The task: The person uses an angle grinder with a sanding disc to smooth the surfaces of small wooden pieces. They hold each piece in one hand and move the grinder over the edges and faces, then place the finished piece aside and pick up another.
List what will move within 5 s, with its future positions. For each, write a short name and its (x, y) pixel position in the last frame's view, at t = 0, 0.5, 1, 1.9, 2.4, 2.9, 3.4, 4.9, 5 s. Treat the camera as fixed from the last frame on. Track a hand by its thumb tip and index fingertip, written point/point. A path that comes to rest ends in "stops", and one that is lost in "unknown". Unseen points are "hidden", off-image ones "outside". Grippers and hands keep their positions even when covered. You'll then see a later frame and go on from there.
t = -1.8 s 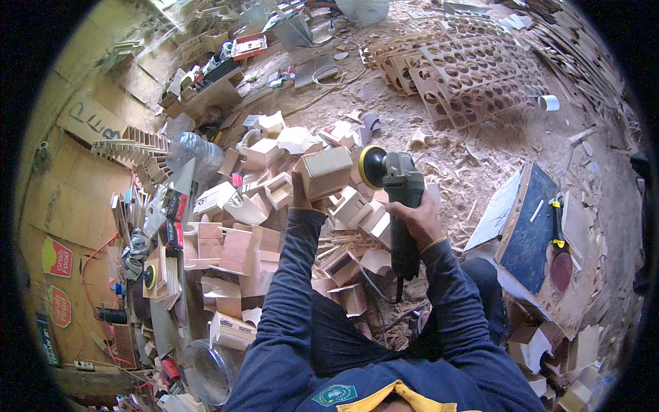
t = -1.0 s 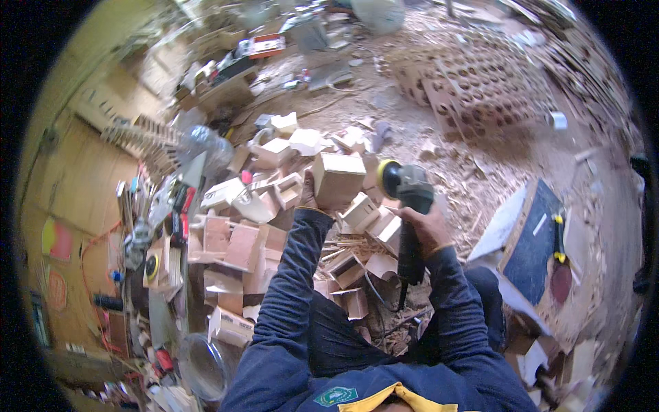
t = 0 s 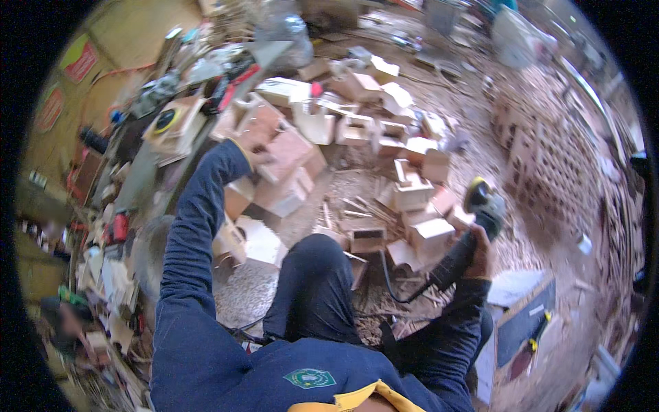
angle grinder with yellow sanding disc: (470, 237) (478, 240) (450, 221) (458, 226) (469, 227) (469, 232) (455, 227) (458, 227) (463, 230)
small wooden box: (411, 196) (413, 193) (429, 144) (432, 148) (426, 162) (438, 152) (434, 171) (424, 191) (421, 190)
left hand: (267, 159)/(260, 154) (414, 200)/(416, 182) (417, 131)/(402, 129) (417, 134)/(401, 133) (412, 136)/(391, 140) (415, 133)/(408, 130) (410, 149)/(421, 157) (417, 153)/(412, 172) (414, 151)/(411, 171)
right hand: (475, 226)/(465, 226) (474, 229)/(478, 229) (437, 227)/(458, 216) (445, 226)/(466, 222) (455, 226)/(475, 224) (454, 227)/(473, 222) (444, 229)/(461, 220) (447, 226)/(461, 219) (455, 227)/(466, 222)

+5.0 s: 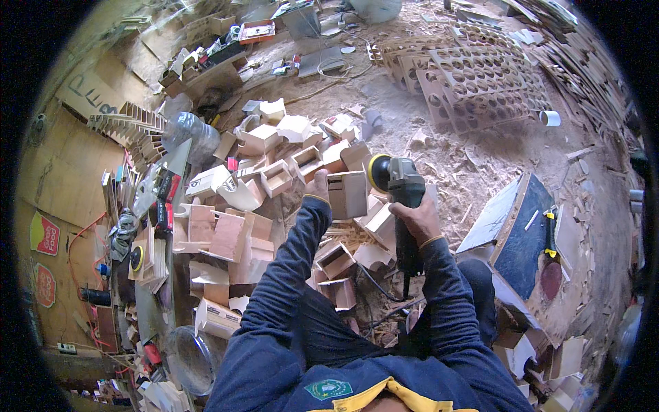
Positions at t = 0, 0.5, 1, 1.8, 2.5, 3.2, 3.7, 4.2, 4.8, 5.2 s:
angle grinder with yellow sanding disc: (405, 202) (392, 207) (386, 201) (391, 204) (390, 202) (390, 204) (389, 203) (386, 202) (421, 198) (423, 195)
small wooden box: (345, 195) (336, 172) (336, 173) (330, 166) (327, 166) (328, 168) (332, 167) (333, 166) (268, 197) (144, 304)
left hand: (320, 167)/(334, 182) (321, 168)/(325, 160) (320, 167)/(321, 164) (298, 158)/(315, 154) (299, 161)/(316, 156) (311, 163)/(317, 163) (309, 162)/(322, 157) (312, 158)/(330, 151) (255, 207)/(257, 204) (141, 300)/(130, 299)
right hand: (393, 205)/(406, 192) (380, 217)/(397, 192) (378, 215)/(397, 191) (377, 215)/(388, 197) (376, 212)/(386, 194) (376, 215)/(386, 197) (374, 214)/(386, 194) (371, 215)/(387, 189) (413, 192)/(405, 195) (415, 191)/(406, 195)

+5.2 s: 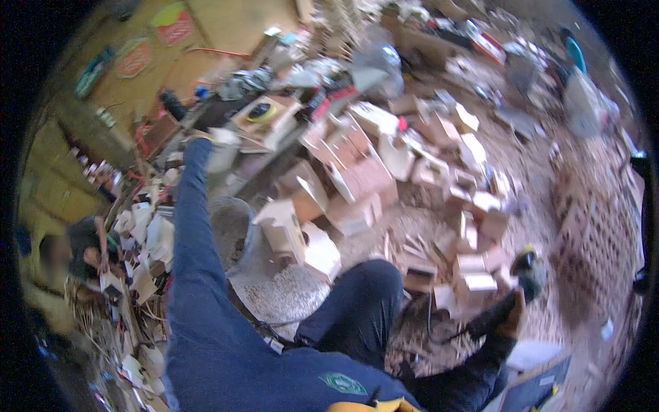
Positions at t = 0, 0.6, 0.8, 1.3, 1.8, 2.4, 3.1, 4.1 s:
angle grinder with yellow sanding disc: (514, 296) (509, 305) (513, 308) (503, 284) (501, 284) (501, 284) (498, 287) (493, 291)
small wooden box: (419, 278) (419, 278) (418, 271) (498, 198) (501, 212) (491, 209) (490, 214) (499, 231)
left hand: (222, 145)/(212, 135) (432, 268)/(433, 257) (431, 254)/(418, 251) (476, 195)/(472, 177) (483, 185)/(474, 188) (474, 185)/(461, 187) (470, 177)/(486, 190) (476, 198)/(484, 207)
right hand: (514, 288)/(504, 284) (512, 293)/(513, 295) (511, 297)/(513, 298) (488, 283)/(510, 276) (489, 282)/(509, 284) (490, 283)/(507, 280) (485, 288)/(507, 283) (483, 290)/(505, 285)

